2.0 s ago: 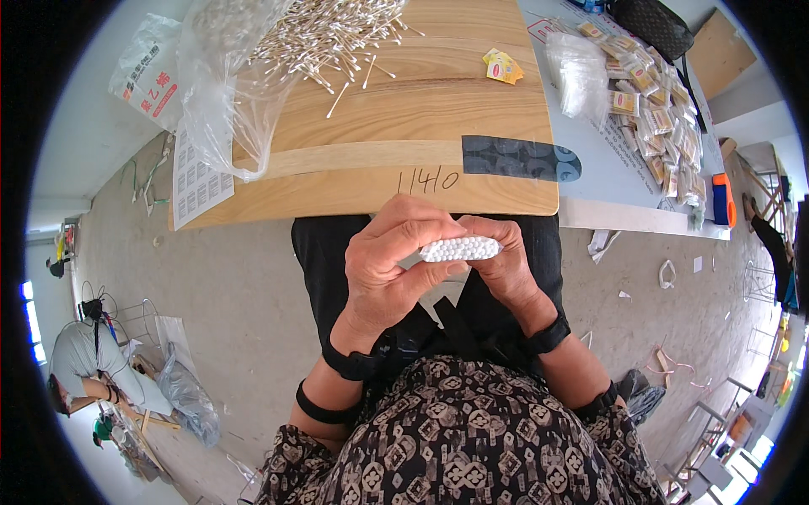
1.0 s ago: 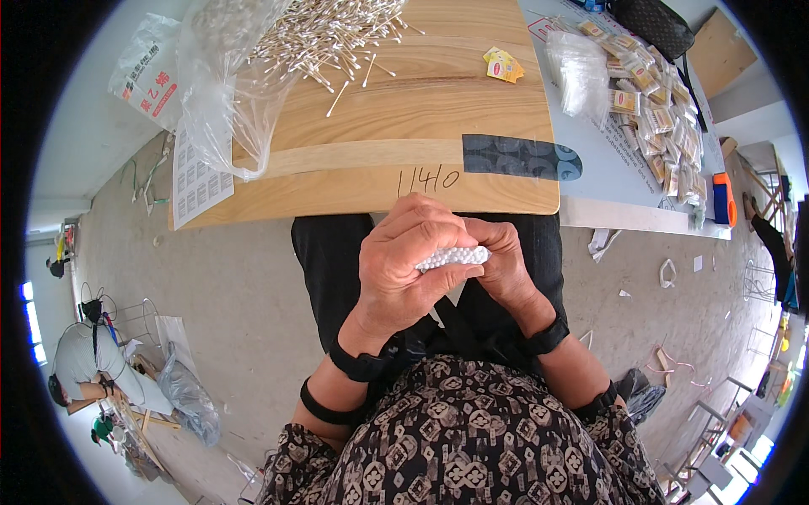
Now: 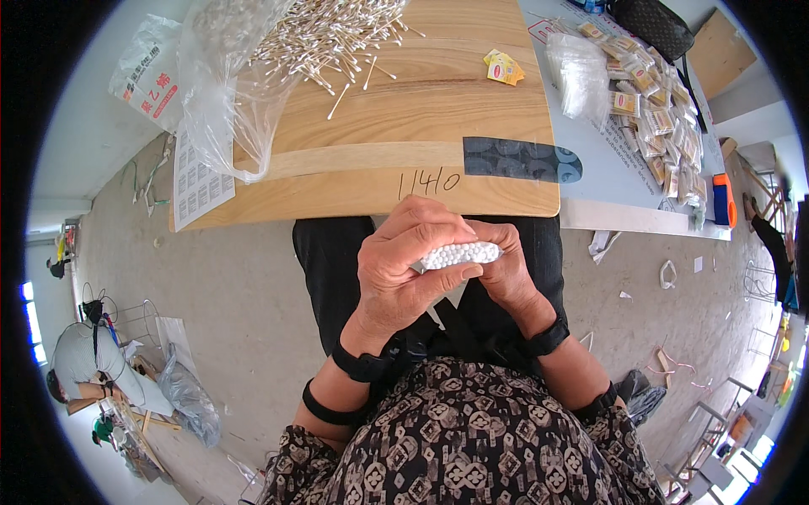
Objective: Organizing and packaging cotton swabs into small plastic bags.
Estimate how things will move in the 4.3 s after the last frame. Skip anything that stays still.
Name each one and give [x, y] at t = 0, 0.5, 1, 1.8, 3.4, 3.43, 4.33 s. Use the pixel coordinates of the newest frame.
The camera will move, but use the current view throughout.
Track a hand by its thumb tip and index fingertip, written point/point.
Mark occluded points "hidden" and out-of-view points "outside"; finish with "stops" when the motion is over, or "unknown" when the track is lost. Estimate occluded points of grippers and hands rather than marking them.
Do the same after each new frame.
filled cotton swab packet with yellow label: [459, 255] [446, 241] [452, 195] [656, 86] hidden hidden hidden
left hand: [479, 270]/[467, 235] [451, 239]/[459, 215] [454, 235]/[455, 221] [435, 192]/[427, 198] [361, 130]/[353, 125] [361, 130]/[353, 125] [559, 200]/[554, 195]
right hand: [446, 256]/[448, 253] [451, 250]/[449, 245] [458, 237]/[451, 229] [672, 99]/[669, 103] [559, 121]/[573, 121] [559, 122]/[574, 122] [555, 194]/[563, 198]

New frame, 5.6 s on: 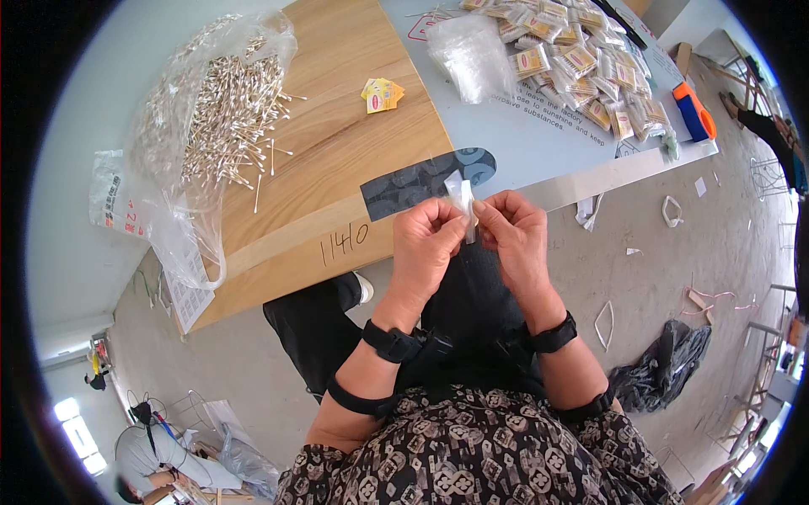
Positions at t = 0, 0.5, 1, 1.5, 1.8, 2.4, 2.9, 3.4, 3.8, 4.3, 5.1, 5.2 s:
small empty clear plastic bag: [460, 202] [470, 194] [481, 205] [505, 193] [514, 158] [504, 143] [499, 140] [492, 142] [508, 143] [499, 146] [464, 166] [461, 163]
left hand: [465, 217]/[467, 225] [472, 221]/[470, 228] [465, 215]/[461, 225] [497, 208]/[496, 192] [491, 161]/[494, 150] [485, 143]/[482, 137] [477, 137]/[481, 132] [483, 142]/[484, 135] [466, 142]/[467, 141] [459, 140]/[449, 145] [431, 151]/[426, 149] [430, 154]/[427, 151]
right hand: [479, 204]/[476, 217] [480, 213]/[474, 221] [480, 207]/[475, 217] [498, 210]/[502, 215] [522, 177]/[529, 182] [503, 156]/[507, 161] [503, 158]/[506, 161] [497, 160]/[500, 161] [487, 162]/[493, 163] [469, 179]/[477, 180] [447, 229]/[452, 181] [446, 233]/[451, 182]

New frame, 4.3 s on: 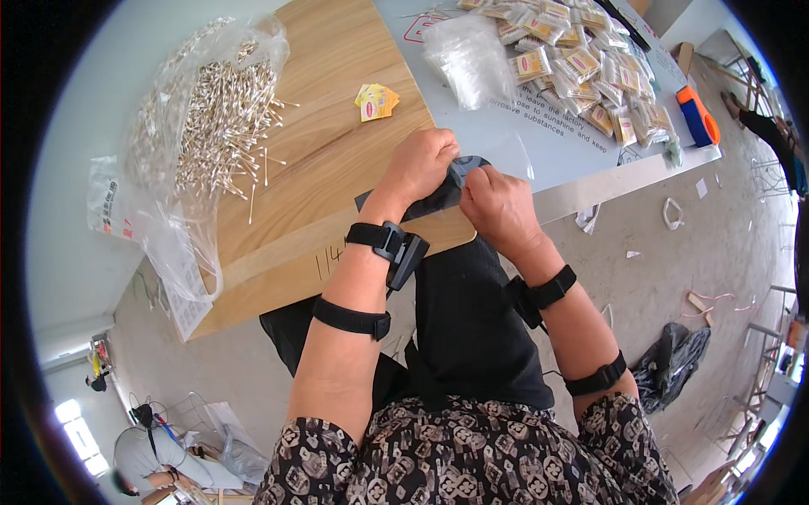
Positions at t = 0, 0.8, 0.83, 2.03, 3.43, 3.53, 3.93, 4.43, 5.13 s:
small empty clear plastic bag: [498, 157] [463, 177] stops
left hand: [457, 149]/[446, 153] [427, 160]/[422, 159] [427, 163]/[423, 160] [278, 160]/[256, 151] [294, 217]/[288, 210] [297, 218]/[292, 213] [310, 203]/[301, 198] [321, 227]/[318, 224] [296, 177]/[293, 177]
right hand: [466, 190]/[475, 191] [444, 241]/[449, 193] [443, 246]/[447, 194] [337, 254]/[326, 221] [353, 239]/[343, 208] [353, 239]/[343, 211] [354, 239]/[346, 208] [350, 229]/[347, 196] [350, 232]/[352, 213]

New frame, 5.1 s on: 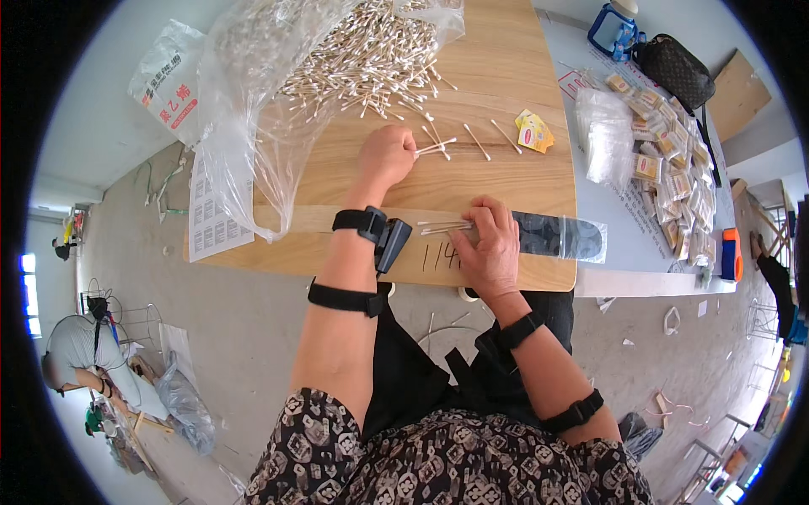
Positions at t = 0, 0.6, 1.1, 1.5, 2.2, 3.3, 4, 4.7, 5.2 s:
wooden cotton swab: [506, 136] [506, 136] [506, 136] [506, 136] [506, 136] [506, 136] [456, 161] hidden hidden
left hand: [411, 151]/[407, 150] [416, 185]/[414, 180] [429, 211]/[427, 207] [429, 210]/[428, 205] [431, 211]/[426, 207] [444, 189]/[442, 183] [441, 158]/[439, 156] [422, 169]/[415, 169] [384, 153]/[376, 153]

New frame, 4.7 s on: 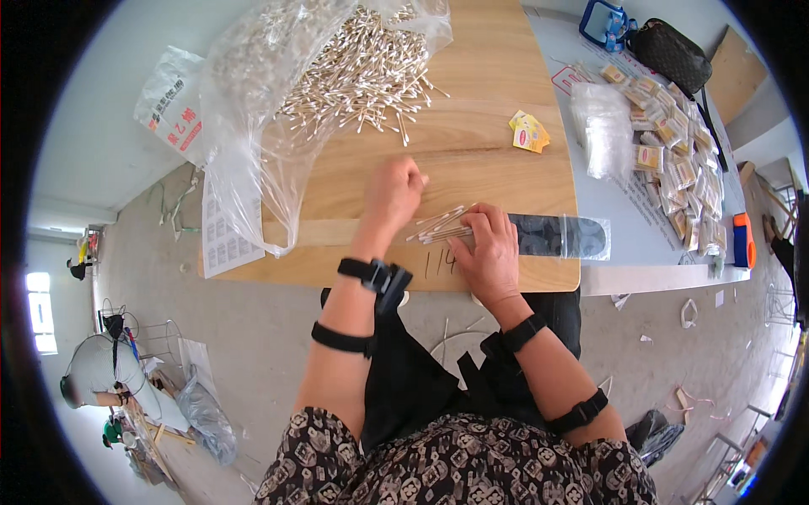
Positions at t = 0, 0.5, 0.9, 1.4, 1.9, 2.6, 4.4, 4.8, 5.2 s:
bunch of wooden cotton swabs: [444, 227] [440, 227] [441, 226] [441, 226] [443, 226] [448, 216] [463, 222] [469, 223] [470, 225]
left hand: [422, 178]/[415, 179] [385, 165]/[377, 166] [385, 189]/[378, 192] [399, 152]/[389, 155] [396, 135]/[381, 141] [432, 202]/[431, 198] [456, 218]/[430, 183] [444, 198]/[431, 172] [480, 250]/[462, 200]
right hand: [457, 241]/[467, 223] [457, 242]/[466, 224] [455, 241]/[465, 223] [453, 241]/[464, 224] [458, 242]/[466, 225] [453, 241]/[466, 223] [505, 186]/[490, 174] [510, 186]/[489, 174] [511, 195]/[499, 181]

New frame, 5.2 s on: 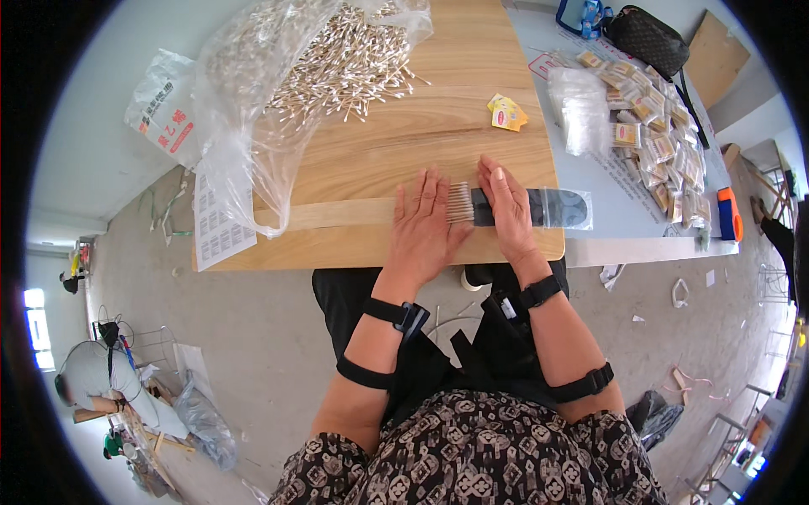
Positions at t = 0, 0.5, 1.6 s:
bunch of wooden cotton swabs: [455, 202] [451, 199] [485, 209]
left hand: [465, 226]/[445, 178] [427, 182]/[406, 158] [486, 243]/[474, 192]
right hand: [493, 169]/[481, 160] [494, 158]/[475, 150] [502, 236]/[510, 197]

